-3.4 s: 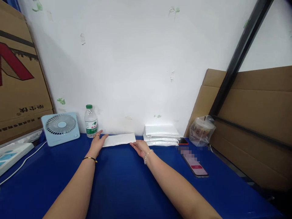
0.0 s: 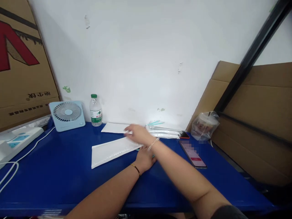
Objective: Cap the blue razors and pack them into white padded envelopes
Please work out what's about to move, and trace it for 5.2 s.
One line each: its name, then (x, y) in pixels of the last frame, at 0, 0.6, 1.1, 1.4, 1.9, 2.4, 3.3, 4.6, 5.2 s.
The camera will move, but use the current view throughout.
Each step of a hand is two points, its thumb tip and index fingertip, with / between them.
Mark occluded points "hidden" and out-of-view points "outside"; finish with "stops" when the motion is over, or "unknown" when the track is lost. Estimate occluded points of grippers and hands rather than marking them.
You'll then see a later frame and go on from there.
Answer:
bunch of blue razors: (154, 153) (161, 156) (161, 155) (158, 156) (155, 152) (159, 157) stops
left hand: (157, 156)/(157, 148) (152, 161)/(151, 149) (155, 161)/(153, 147) (156, 146)/(157, 144) (157, 159)/(155, 149) (158, 150)/(155, 151) (154, 142)/(153, 145) (149, 141)/(149, 139) (152, 144)/(151, 144)
right hand: (126, 135)/(125, 131) (159, 121)/(157, 121) (170, 166)/(166, 149) (159, 163)/(156, 147) (158, 161)/(155, 152) (165, 142)/(162, 145) (159, 152)/(158, 151) (159, 144)/(157, 140) (162, 142)/(161, 142)

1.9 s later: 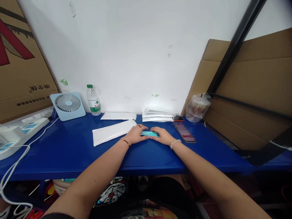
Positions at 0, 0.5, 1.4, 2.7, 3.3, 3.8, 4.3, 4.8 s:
left hand: (149, 136)/(148, 130) (150, 129)/(148, 132) (147, 124)/(147, 127) (143, 124)/(144, 122) (146, 126)/(146, 127) (145, 127)/(146, 126) (150, 126)/(149, 128) (147, 127)/(147, 125)
right hand: (150, 138)/(149, 132) (157, 122)/(155, 126) (152, 132)/(152, 131) (151, 124)/(149, 121) (155, 123)/(155, 124) (163, 133)/(160, 131) (159, 126)/(160, 126) (157, 132)/(157, 131)

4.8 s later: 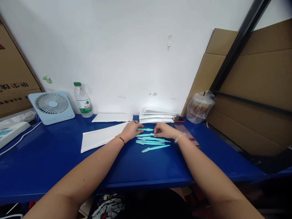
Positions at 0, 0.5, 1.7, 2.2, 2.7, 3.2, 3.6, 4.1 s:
left hand: (144, 130)/(144, 127) (142, 129)/(141, 131) (145, 126)/(146, 130) (142, 129)/(144, 127) (150, 126)/(149, 133) (143, 129)/(143, 129) (144, 131)/(144, 128) (147, 129)/(146, 134)
right hand: (155, 136)/(156, 135) (159, 129)/(160, 129) (158, 120)/(159, 120) (148, 139)/(148, 137) (151, 121)/(151, 120) (158, 127)/(159, 128) (160, 143)/(159, 140) (156, 135)/(157, 134)

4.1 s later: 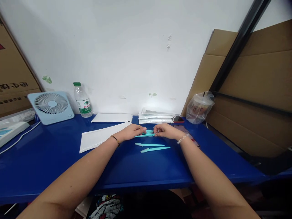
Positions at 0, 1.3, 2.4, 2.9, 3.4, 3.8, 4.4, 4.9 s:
left hand: (146, 129)/(146, 135) (148, 126)/(148, 132) (145, 140)/(143, 139) (150, 130)/(151, 130) (149, 128)/(149, 130) (145, 128)/(145, 126) (143, 124)/(144, 128) (143, 126)/(142, 127)
right hand: (156, 136)/(156, 135) (152, 122)/(151, 119) (152, 144)/(155, 144) (154, 123)/(154, 124) (149, 128)/(148, 125) (161, 115)/(160, 118) (156, 121)/(156, 122) (155, 121)/(154, 123)

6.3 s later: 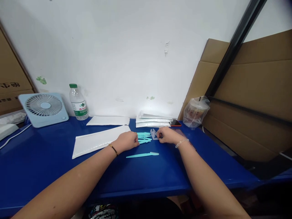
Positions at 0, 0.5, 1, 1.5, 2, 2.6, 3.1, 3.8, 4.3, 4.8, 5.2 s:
blue razor: (142, 142) (142, 140) (144, 140) (143, 150) stops
blue razor: hidden hidden hidden (143, 141) (142, 143) (142, 138) (143, 137) (141, 149) stops
left hand: (139, 144)/(136, 144) (136, 141)/(136, 143) (138, 141)/(138, 143) (137, 142)/(136, 140) (134, 143)/(135, 143) (135, 141)/(134, 142) (138, 141)/(136, 142) (137, 139)/(137, 138) (136, 140)/(136, 140) stops
right hand: (162, 141)/(159, 140) (160, 142)/(158, 142) (156, 142)/(155, 142) (158, 138)/(153, 137) (157, 136)/(156, 137) (154, 138)/(156, 137) (151, 138)/(152, 137) (163, 135)/(162, 134) (159, 138)/(156, 138) (156, 140)/(154, 138) (151, 141)/(150, 140)

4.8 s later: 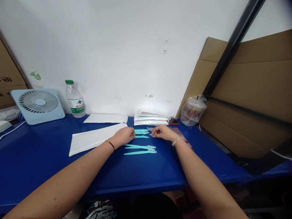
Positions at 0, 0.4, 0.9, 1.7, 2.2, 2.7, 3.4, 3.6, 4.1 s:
blue razor: (140, 137) (140, 137) (139, 144) stops
blue razor: hidden hidden (139, 133) (140, 136) (141, 136) (141, 136) (140, 141) stops
left hand: (135, 136)/(134, 138) (135, 137)/(134, 138) (135, 135)/(135, 132) (135, 135)/(135, 137) (136, 135)/(135, 137) (136, 135)/(135, 138) (134, 130)/(133, 133) (134, 130)/(133, 133) (134, 127)/(134, 130)
right hand: (153, 137)/(152, 136) (149, 138)/(148, 137) (155, 130)/(153, 130) (157, 129)/(156, 128) (151, 137)/(150, 137) (149, 137)/(148, 137) (153, 133)/(151, 134) (156, 132)/(151, 132) (151, 127)/(151, 124)

